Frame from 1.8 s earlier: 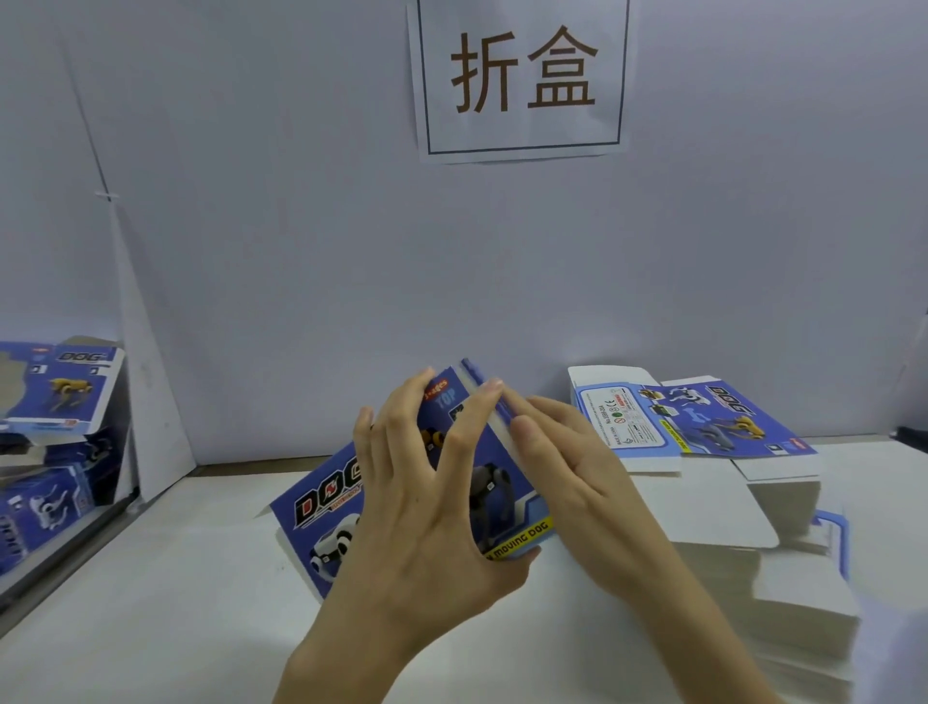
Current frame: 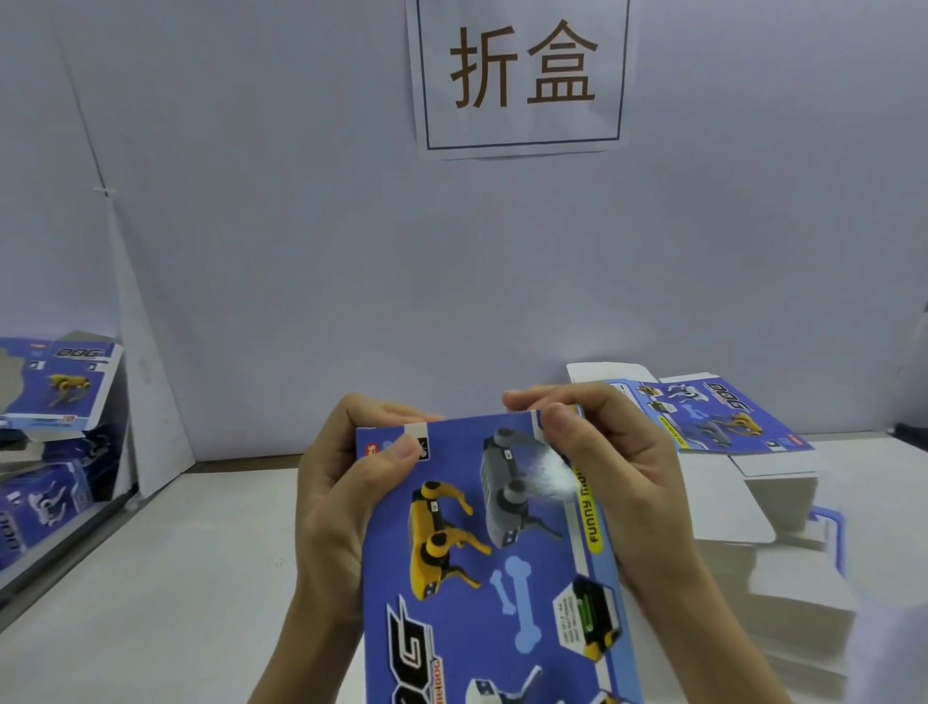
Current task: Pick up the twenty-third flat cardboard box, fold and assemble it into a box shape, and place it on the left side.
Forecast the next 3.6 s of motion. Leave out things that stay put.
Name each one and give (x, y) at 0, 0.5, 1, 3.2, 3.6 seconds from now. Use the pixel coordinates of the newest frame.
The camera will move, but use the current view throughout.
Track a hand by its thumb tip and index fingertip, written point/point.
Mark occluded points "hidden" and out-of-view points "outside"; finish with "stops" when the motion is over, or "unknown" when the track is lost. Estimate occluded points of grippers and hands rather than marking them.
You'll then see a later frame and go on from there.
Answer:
blue robot dog cardboard box: (486, 581) (487, 555) (449, 421) hidden (489, 430)
right hand: (544, 412)/(530, 414) (562, 415)/(516, 371) (520, 432)/(496, 422) unknown

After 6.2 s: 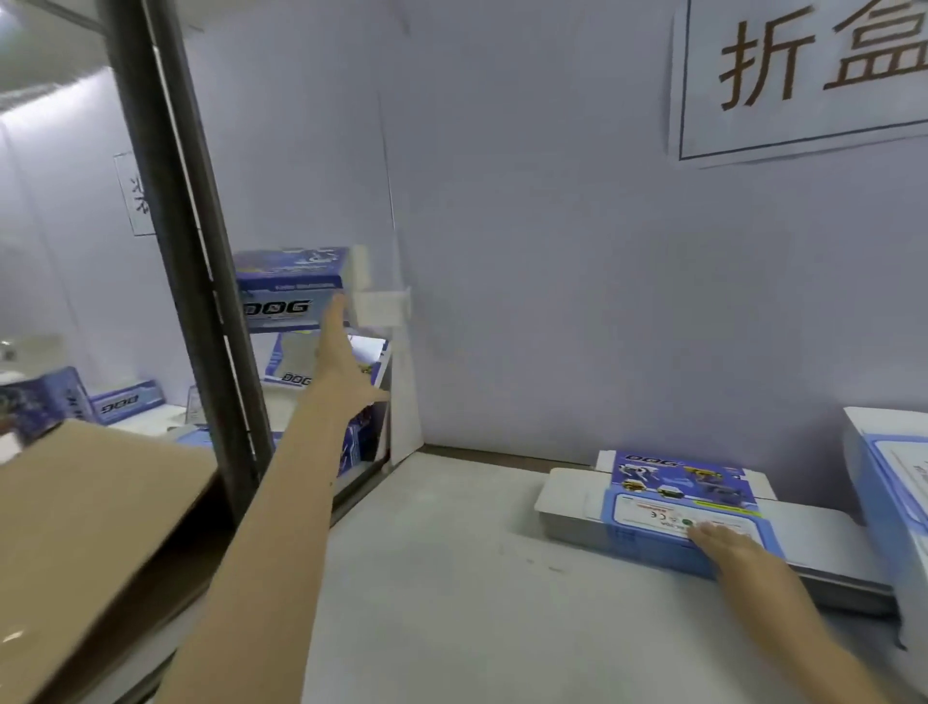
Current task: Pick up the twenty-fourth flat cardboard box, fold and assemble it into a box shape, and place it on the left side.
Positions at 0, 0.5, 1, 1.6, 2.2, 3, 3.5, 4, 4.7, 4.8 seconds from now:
blue robot dog cardboard box: (684, 496) (646, 514) (652, 433) (722, 468) (727, 476) (768, 496) (739, 488) (707, 427) (759, 534) (756, 551)

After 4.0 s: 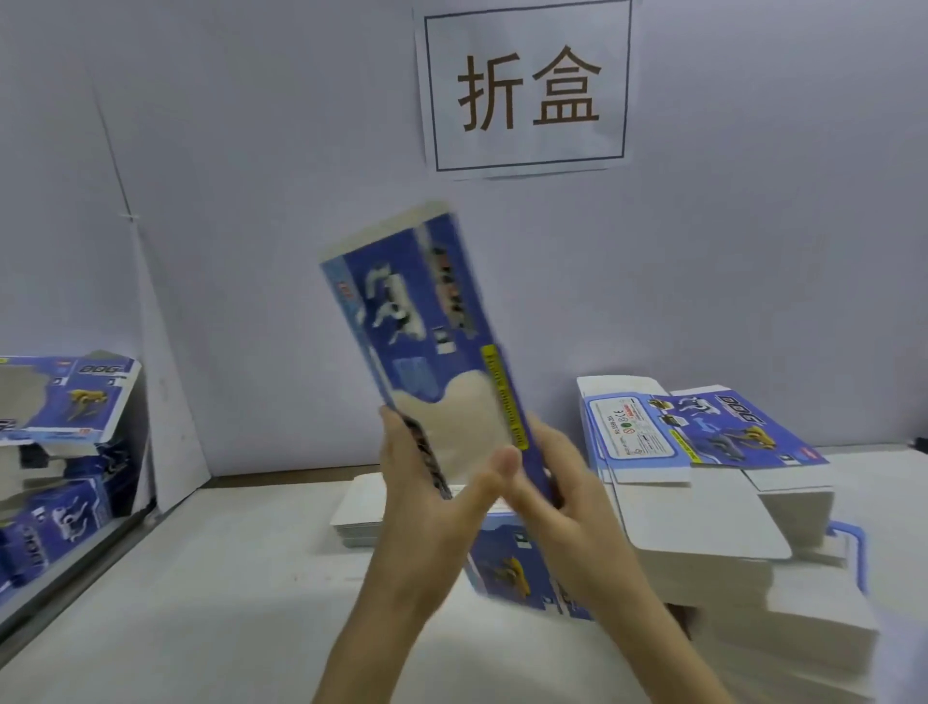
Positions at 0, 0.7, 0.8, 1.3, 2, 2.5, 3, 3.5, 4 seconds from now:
blue robot dog cardboard box: (457, 414) (509, 497) (502, 514) (505, 499) (512, 510) (504, 499) (514, 491) (471, 478) (468, 490)
left hand: (516, 452)/(448, 381) (457, 443)/(458, 422) (477, 477)/(496, 469) (455, 517)/(432, 412) (486, 452)/(463, 416) (449, 503)/(467, 435) (510, 446)/(415, 352) (563, 551)/(505, 408) (563, 552)/(519, 442)
right hand: (489, 460)/(485, 406) (546, 432)/(535, 413) (535, 448)/(518, 412) (546, 493)/(517, 458) (623, 422)/(511, 427) (556, 506)/(518, 442) (587, 409)/(566, 440) (643, 390)/(642, 362) (571, 484)/(545, 469)

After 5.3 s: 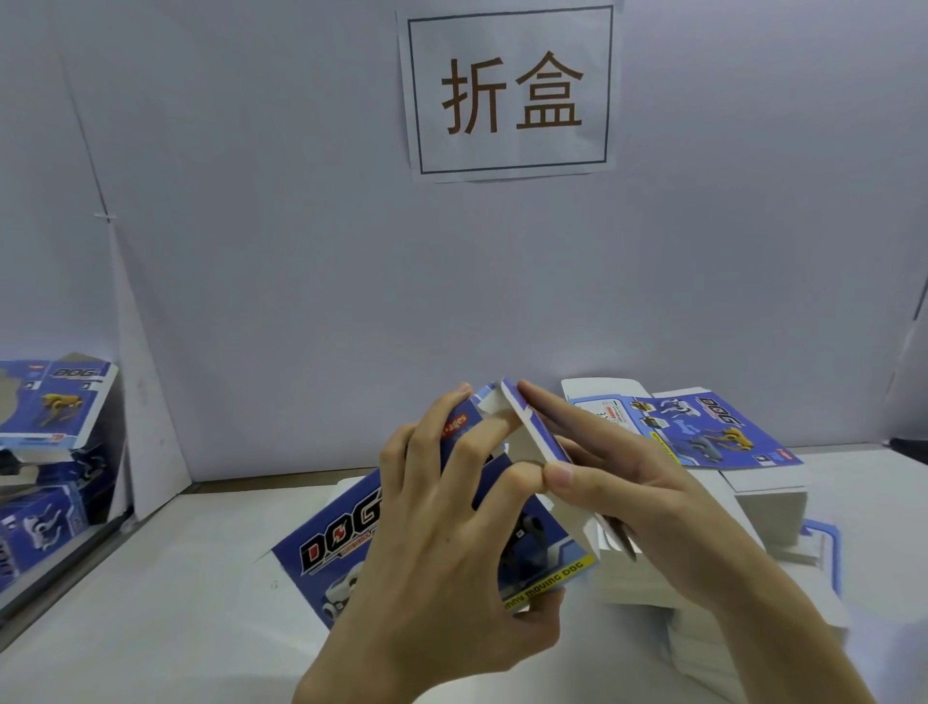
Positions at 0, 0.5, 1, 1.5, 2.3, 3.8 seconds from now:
blue robot dog cardboard box: (442, 523) (446, 520) (441, 524) (436, 527) (484, 593) (430, 455)
left hand: (563, 585)/(540, 468) (556, 581)/(533, 474) (564, 583)/(534, 467) (555, 557)/(504, 410) (399, 420)/(423, 451) (378, 416)/(387, 403)
right hand: (541, 472)/(513, 382) (561, 432)/(514, 407) (514, 436)/(493, 396) (508, 460)/(469, 423) (543, 428)/(519, 426) (505, 424)/(466, 439)

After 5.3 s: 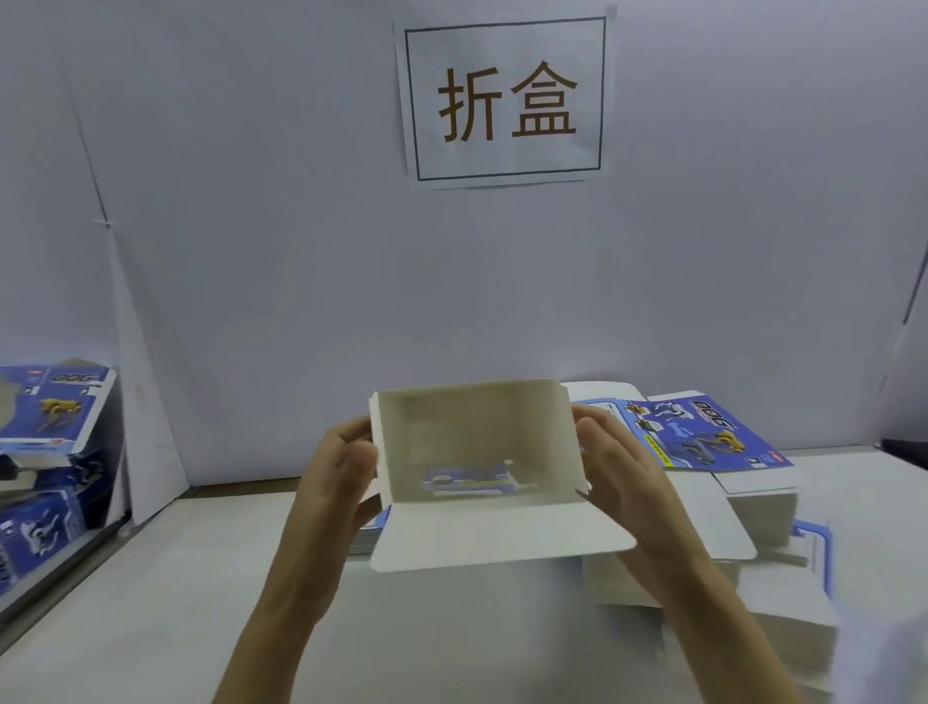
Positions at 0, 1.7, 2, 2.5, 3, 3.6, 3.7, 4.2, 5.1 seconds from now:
blue robot dog cardboard box: (478, 457) (455, 472) (312, 391) (358, 368) (337, 383) (382, 357) (376, 368) (244, 435) outside
left hand: (379, 449)/(396, 421) (400, 440)/(455, 452) (345, 422)/(274, 419) (452, 448)/(285, 416) (383, 428)/(314, 406) (423, 434)/(373, 377) (436, 435)/(386, 387) (308, 454)/(279, 456) (404, 533)/(409, 497)
right hand: (575, 428)/(537, 416) (589, 406)/(544, 451) (556, 421)/(503, 458) (537, 456)/(534, 493) (529, 445)/(498, 431) (546, 437)/(527, 426) (548, 435)/(529, 427) (467, 515)/(459, 512) (461, 536)/(444, 500)

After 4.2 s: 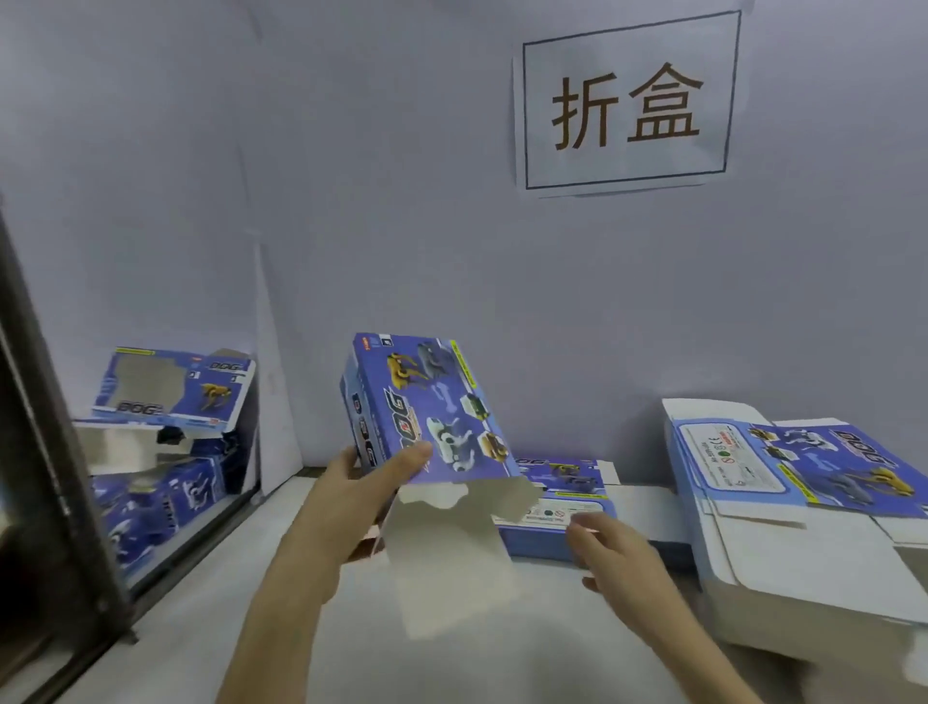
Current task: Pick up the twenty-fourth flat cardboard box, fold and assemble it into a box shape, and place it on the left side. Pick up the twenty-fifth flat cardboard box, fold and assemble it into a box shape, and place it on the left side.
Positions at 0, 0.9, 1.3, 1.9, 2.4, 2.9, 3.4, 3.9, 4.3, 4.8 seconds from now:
blue robot dog cardboard box: (431, 428) (240, 448) stops
blue robot dog cardboard box: (558, 494) (558, 494) (507, 505) (617, 446) (673, 460) (679, 489) (680, 494) (714, 430) (670, 449) (704, 488)
left hand: (439, 449)/(405, 448) (504, 536)/(507, 501) (473, 519)/(494, 488) (500, 434)/(471, 379) (564, 454)/(504, 389) (573, 511)/(511, 446) (550, 496)/(515, 450) (633, 465)/(568, 385) (535, 451)/(526, 418) (572, 453)/(552, 427)
right hand: (573, 526)/(562, 522) (559, 546)/(541, 507) (544, 541)/(521, 499) (695, 436)/(690, 409) (657, 446)/(642, 429) (633, 485)/(632, 493) (676, 469)/(646, 461) (685, 441)/(656, 420) (618, 470)/(634, 412) (643, 463)/(632, 423)

